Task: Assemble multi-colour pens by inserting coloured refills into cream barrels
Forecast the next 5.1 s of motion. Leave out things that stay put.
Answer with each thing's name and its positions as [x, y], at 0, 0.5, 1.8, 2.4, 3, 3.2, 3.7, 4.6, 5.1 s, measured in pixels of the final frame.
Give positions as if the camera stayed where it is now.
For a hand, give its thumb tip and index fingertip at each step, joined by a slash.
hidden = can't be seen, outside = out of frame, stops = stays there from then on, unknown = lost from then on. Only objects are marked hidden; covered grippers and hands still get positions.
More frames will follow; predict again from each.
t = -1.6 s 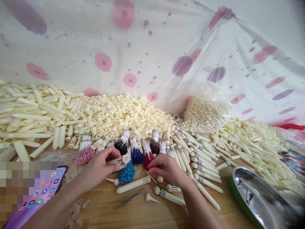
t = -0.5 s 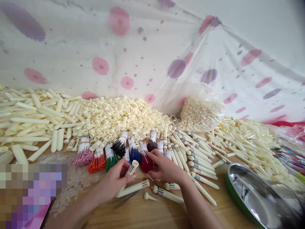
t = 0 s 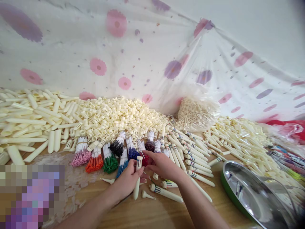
cream slotted pen barrel: [138, 177] [137, 173] [140, 171] [124, 160] [122, 160] [122, 160] [122, 161] [121, 160] [120, 159]
red-tipped refill: hidden hidden [147, 152] [151, 141] [145, 148] [146, 147] [141, 150] [140, 150] [133, 152]
left hand: [148, 165]/[142, 166] [145, 163]/[140, 163] [148, 161]/[143, 162] [136, 154]/[132, 154] [130, 160]/[129, 156] [129, 161]/[129, 156] [129, 162]/[130, 158] [128, 161]/[128, 157] [128, 161]/[128, 156]
right hand: [148, 165]/[140, 153] [143, 158]/[141, 155] [147, 156]/[145, 152] [164, 143]/[158, 142] [163, 138]/[161, 141] [164, 137]/[162, 140] [153, 140]/[151, 144] [154, 142]/[153, 145] [138, 148]/[133, 153]

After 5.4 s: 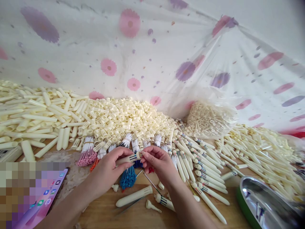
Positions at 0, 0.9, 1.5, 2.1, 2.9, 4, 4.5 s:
cream slotted pen barrel: [125, 160] [128, 167] [129, 174] [129, 178] [129, 185] [129, 174] [130, 174]
left hand: [131, 161]/[133, 156] [135, 170]/[136, 164] [138, 178]/[139, 175] [137, 184]/[140, 178] [136, 189]/[140, 183] [137, 177]/[139, 172] [139, 177]/[140, 173]
right hand: [144, 153]/[142, 155] [143, 163]/[139, 163] [147, 170]/[142, 171] [148, 173]/[142, 179] [150, 179]/[143, 178] [145, 171]/[143, 175] [145, 170]/[143, 171]

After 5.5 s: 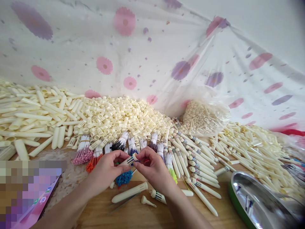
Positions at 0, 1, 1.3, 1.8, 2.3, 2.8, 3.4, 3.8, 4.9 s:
cream slotted pen barrel: [123, 165] [124, 162] [123, 166] [124, 166] [124, 167] [124, 167] [126, 170] [125, 165] [125, 159]
brown-tipped refill: hidden hidden hidden hidden hidden hidden [150, 148] [156, 134] [140, 147]
left hand: [131, 166]/[131, 160] [131, 161]/[129, 156] [135, 160]/[130, 156] [136, 160]/[131, 157] [137, 161]/[132, 157] [136, 161]/[132, 157] [138, 159]/[133, 159] [134, 156]/[134, 153] [131, 156]/[133, 150]
right hand: [134, 162]/[137, 162] [163, 143]/[160, 142] [159, 147]/[153, 146] [152, 145]/[149, 146] [152, 146]/[150, 148] [150, 145]/[146, 145] [148, 156]/[144, 155] [166, 133]/[166, 129] [145, 142]/[146, 142]

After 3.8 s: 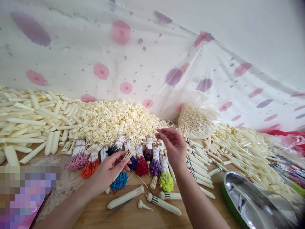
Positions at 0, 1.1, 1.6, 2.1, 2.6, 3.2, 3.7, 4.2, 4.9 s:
cream slotted pen barrel: [121, 168] [121, 162] [120, 161] [120, 161] [121, 164] [119, 162] [120, 164] [122, 168] [143, 177]
brown-tipped refill: [152, 137] [136, 150] [135, 150] [133, 152] hidden hidden hidden hidden hidden
left hand: [130, 159]/[130, 156] [127, 159]/[130, 153] [126, 159]/[129, 152] [126, 160]/[130, 152] [126, 161]/[131, 155] [125, 160]/[127, 154] [128, 160]/[128, 154] [131, 160]/[129, 157] [149, 163]/[147, 161]
right hand: [161, 135]/[161, 131] [141, 144]/[142, 144] [139, 144]/[139, 147] [134, 149]/[134, 154] [134, 152]/[132, 158] [138, 158]/[135, 157] [159, 161]/[154, 161] [155, 166]/[151, 168] [153, 174]/[148, 172]

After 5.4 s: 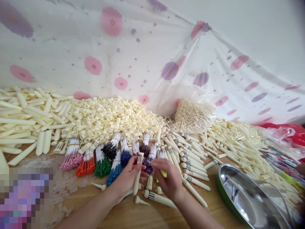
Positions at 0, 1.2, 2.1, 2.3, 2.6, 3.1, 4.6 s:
cream slotted pen barrel: [138, 174] [118, 170] [117, 170] [117, 170] [116, 170] [115, 167] [114, 172]
purple-tipped refill: [149, 162] [139, 144] [136, 147] [136, 148] [131, 150] [127, 151] hidden
left hand: [144, 160]/[143, 159] [125, 163]/[126, 161] [125, 165]/[125, 160] [123, 165]/[125, 162] [122, 165]/[124, 160] [121, 163]/[122, 159] [120, 163]/[121, 160]
right hand: [155, 168]/[151, 165] [147, 136]/[149, 138] [141, 139]/[144, 141] [141, 137]/[144, 140] [134, 140]/[137, 143] [128, 148]/[132, 153] [133, 159]/[132, 152]

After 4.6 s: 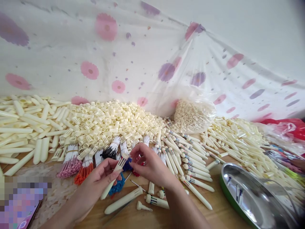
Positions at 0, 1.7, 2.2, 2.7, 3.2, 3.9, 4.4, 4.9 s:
cream slotted pen barrel: [113, 178] [120, 181] [125, 187] [130, 190] [121, 175] [117, 161] [126, 146] [126, 144]
bundle of yellow-green refills: hidden [163, 170] [160, 174] [163, 166] [147, 146] [133, 137] stops
left hand: [120, 168]/[121, 166] [127, 170]/[127, 170] [133, 175]/[133, 176] [139, 177]/[139, 178] [125, 165]/[126, 163] [124, 153]/[125, 158] [134, 138]/[131, 142] [133, 135]/[131, 141]
right hand: [133, 164]/[132, 156] [166, 170]/[158, 174] [163, 177]/[154, 173] [171, 173]/[164, 170] [157, 150]/[151, 150] [147, 137]/[144, 132] [136, 141]/[134, 142] [139, 151]/[133, 149]

